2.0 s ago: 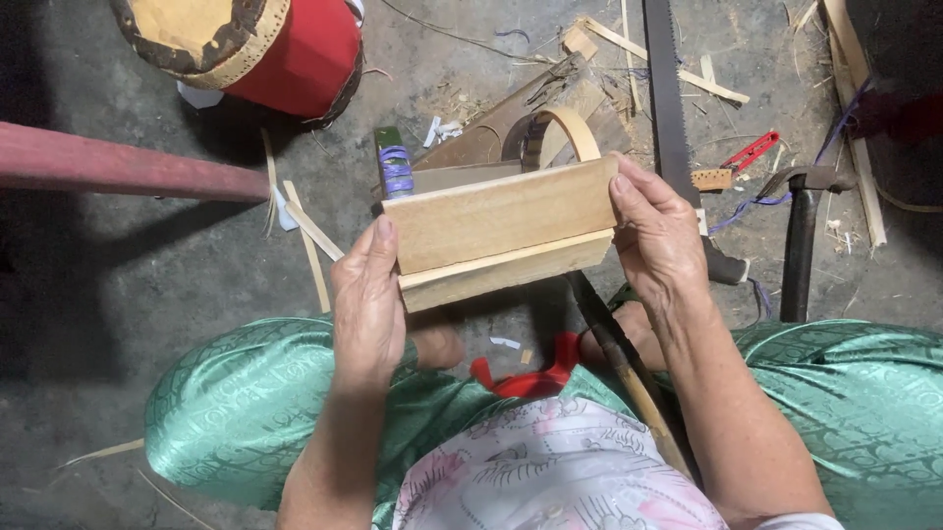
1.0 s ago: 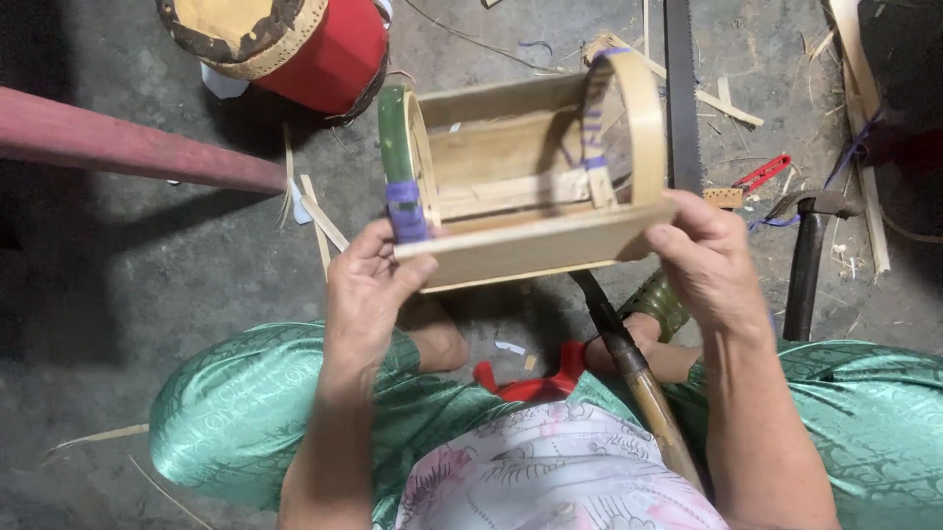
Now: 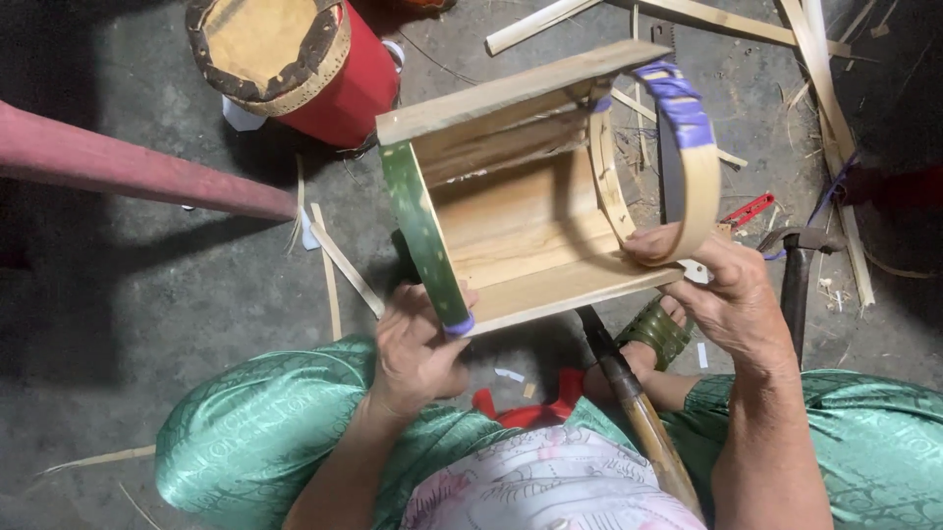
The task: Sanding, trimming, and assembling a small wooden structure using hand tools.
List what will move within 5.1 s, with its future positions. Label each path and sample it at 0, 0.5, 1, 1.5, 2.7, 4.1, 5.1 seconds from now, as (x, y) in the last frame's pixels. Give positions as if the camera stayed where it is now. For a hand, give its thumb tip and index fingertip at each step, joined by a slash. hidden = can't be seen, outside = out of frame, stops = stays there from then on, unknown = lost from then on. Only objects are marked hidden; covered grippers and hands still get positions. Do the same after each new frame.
wooden slat frame with bamboo hoops: (538, 191) (534, 246) (529, 271) (516, 258) (519, 255) (524, 197) (555, 226)
left hand: (483, 321)/(470, 301) (465, 301)/(455, 269) (442, 266)/(442, 260) (420, 241)/(423, 240) (463, 248)/(437, 218) (401, 232)/(426, 223) (440, 240)/(423, 201)
right hand: (653, 275)/(640, 252) (622, 284)/(613, 260) (621, 258)/(613, 237) (612, 245)/(604, 222) (612, 228)/(599, 215) (634, 271)/(677, 168) (718, 287)/(693, 197)

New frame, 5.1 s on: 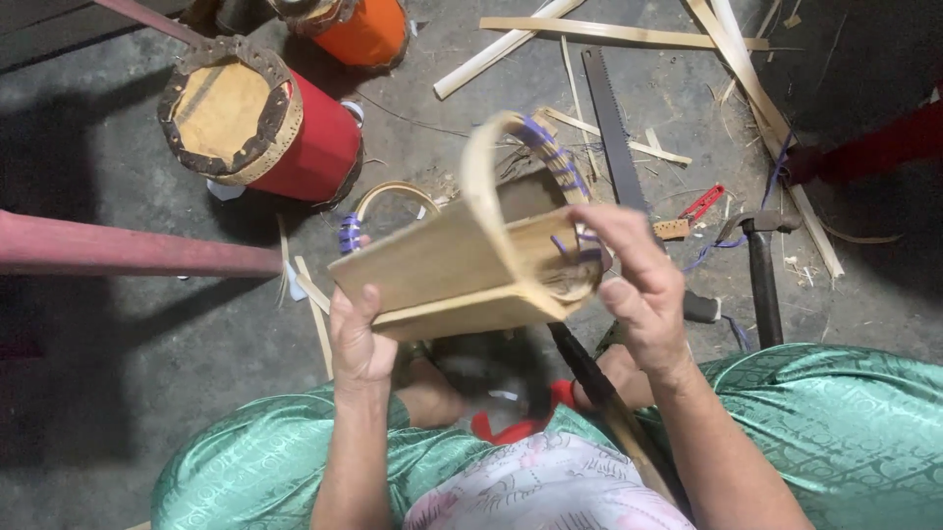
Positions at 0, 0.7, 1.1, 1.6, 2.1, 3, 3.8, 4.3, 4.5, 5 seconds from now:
left hand: (377, 277)/(362, 245) (457, 298)/(402, 257) (413, 280)/(412, 252) (407, 267)/(412, 238) (386, 264)/(403, 239) (383, 257)/(403, 237) (392, 260)/(398, 236) (387, 261)/(391, 236) (405, 266)/(399, 239) (410, 269)/(407, 253)
right hand: (607, 284)/(582, 208) (587, 228)/(573, 218) (586, 222)/(574, 222) (590, 218)/(576, 219) (602, 217)/(589, 220) (580, 220)/(568, 217) (572, 219)/(558, 228) (548, 235)/(543, 233) (544, 235)/(538, 229) (554, 232)/(550, 225)

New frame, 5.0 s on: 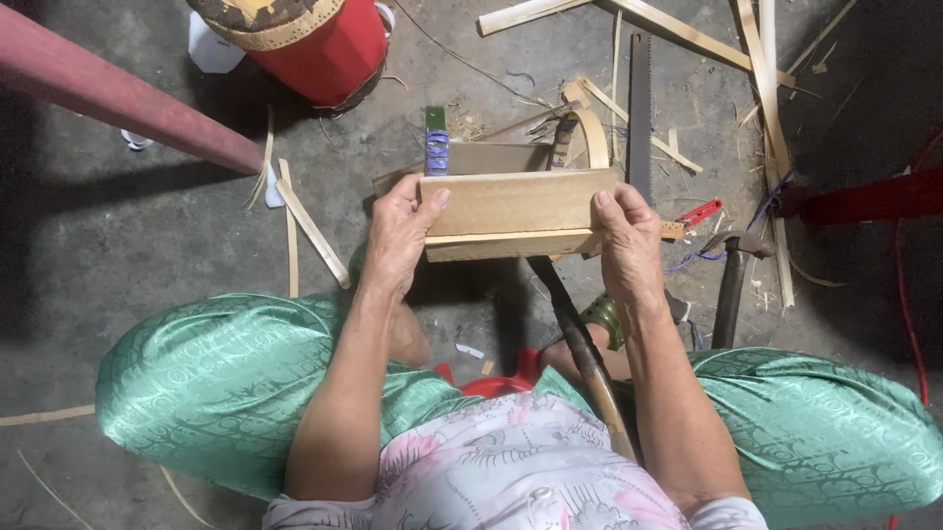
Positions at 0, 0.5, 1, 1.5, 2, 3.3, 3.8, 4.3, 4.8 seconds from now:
wooden slat frame with bamboo hoops: (516, 191) (512, 185) (406, 160) (422, 161) (449, 173) (464, 180) (472, 192) (471, 191) (494, 184)
curved billhook knife with wooden handle: (569, 317) (569, 317) (561, 302) (588, 287) hidden (682, 232) stops
left hand: (449, 192)/(446, 175) (444, 179)/(441, 162) (336, 163)/(331, 153) (352, 163)/(348, 154) (384, 166)/(381, 159) (404, 169)/(407, 155) (414, 181)/(405, 158) (415, 186)/(406, 158) (433, 190)/(425, 162)
right hand: (601, 193)/(597, 186) (603, 197)/(598, 188) (533, 243)/(560, 204) (564, 307)/(583, 245) unknown

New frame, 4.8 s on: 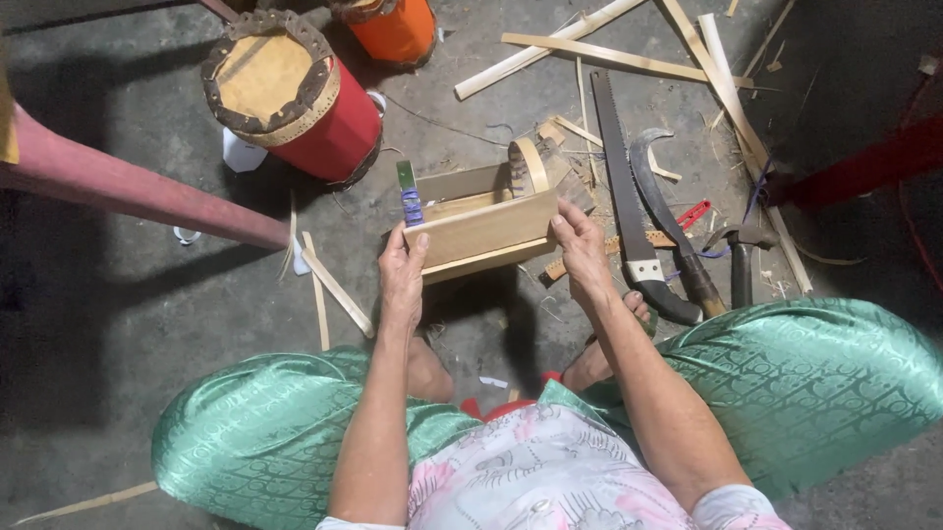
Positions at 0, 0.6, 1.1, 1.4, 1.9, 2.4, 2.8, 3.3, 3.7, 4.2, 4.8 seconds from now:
wooden slat frame with bamboo hoops: (480, 218) (475, 220) (470, 217) (472, 216) (479, 198) (479, 171) (482, 184) (479, 193) (478, 198) (480, 199) (421, 169)
left hand: (427, 230)/(418, 209) (405, 232)/(416, 226) (405, 234)/(410, 224) (430, 241)/(418, 215) (441, 250)/(430, 228) (450, 252)/(442, 241) (453, 260)/(445, 247) (441, 275)/(436, 258) (436, 256)/(429, 259) (452, 256)/(457, 268) (422, 243)/(423, 236)
right hand: (558, 215)/(552, 194) (546, 210)/(545, 196) (542, 210)/(539, 195) (546, 210)/(544, 193) (562, 225)/(558, 201) (575, 203)/(569, 194) (576, 199)/(562, 208) (548, 213)/(550, 216) (542, 216)/(545, 220) (572, 209)/(556, 221) (557, 195)/(543, 188)

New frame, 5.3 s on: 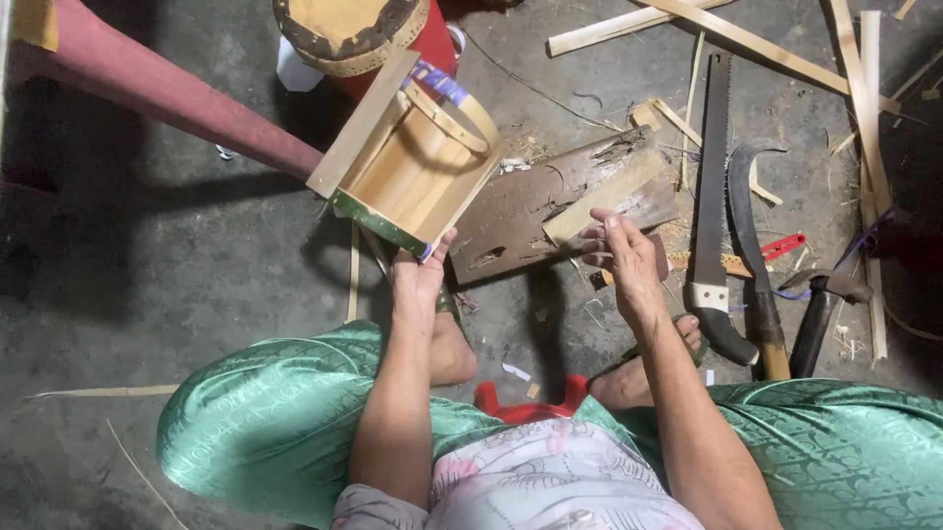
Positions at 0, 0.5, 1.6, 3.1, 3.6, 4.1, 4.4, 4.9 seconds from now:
wooden slat frame with bamboo hoops: (408, 158) (405, 165) (544, 61) (531, 80) stops
folded maroon sandpaper: (657, 258) (657, 258) (657, 258) (657, 258) (642, 258) (729, 249) (678, 191) (637, 189)
flat pale wooden slat: (604, 199) (604, 199) (604, 199) (604, 199) (606, 204) (638, 217) (622, 203) (621, 208)
left hand: (420, 234)/(417, 219) (417, 240)/(420, 227) (517, 133)/(513, 135) (552, 211)/(541, 197) (579, 255)/(566, 236) (592, 231)/(597, 222) (585, 213)/(577, 205) (583, 219)/(581, 211)
right hand: (611, 216)/(595, 211) (603, 223)/(595, 213) (558, 302)/(554, 288) (638, 275)/(669, 255) (637, 276)/(654, 266) (720, 259)/(741, 252) (681, 213)/(690, 201) (628, 211)/(619, 199)

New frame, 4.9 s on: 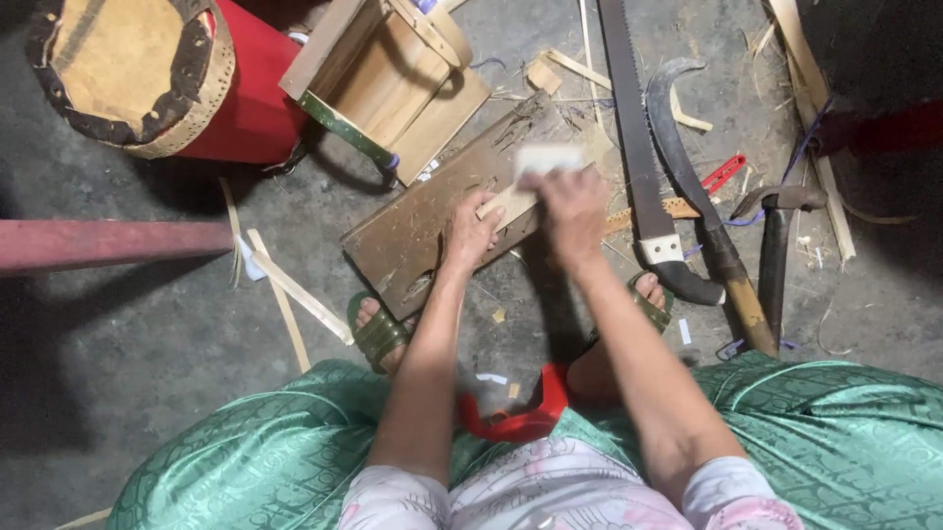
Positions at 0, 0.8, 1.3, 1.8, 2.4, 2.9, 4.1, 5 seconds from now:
folded maroon sandpaper: (547, 163) (597, 134) (543, 168) (596, 133) (579, 145) (623, 130) (521, 204) (670, 125)
left hand: (501, 210)/(499, 199) (500, 209)/(497, 197) (499, 211)/(498, 198) (497, 210)/(494, 197) (497, 211)/(494, 197) (497, 212)/(493, 196) (484, 222)/(476, 211) (483, 222)/(475, 212)
right hand: (546, 188)/(532, 178) (588, 159)/(570, 148) (554, 189)/(529, 172) (588, 165)/(569, 149) (566, 167)/(548, 156) (618, 152)/(604, 138) (514, 219)/(509, 211) (644, 135)/(643, 127)

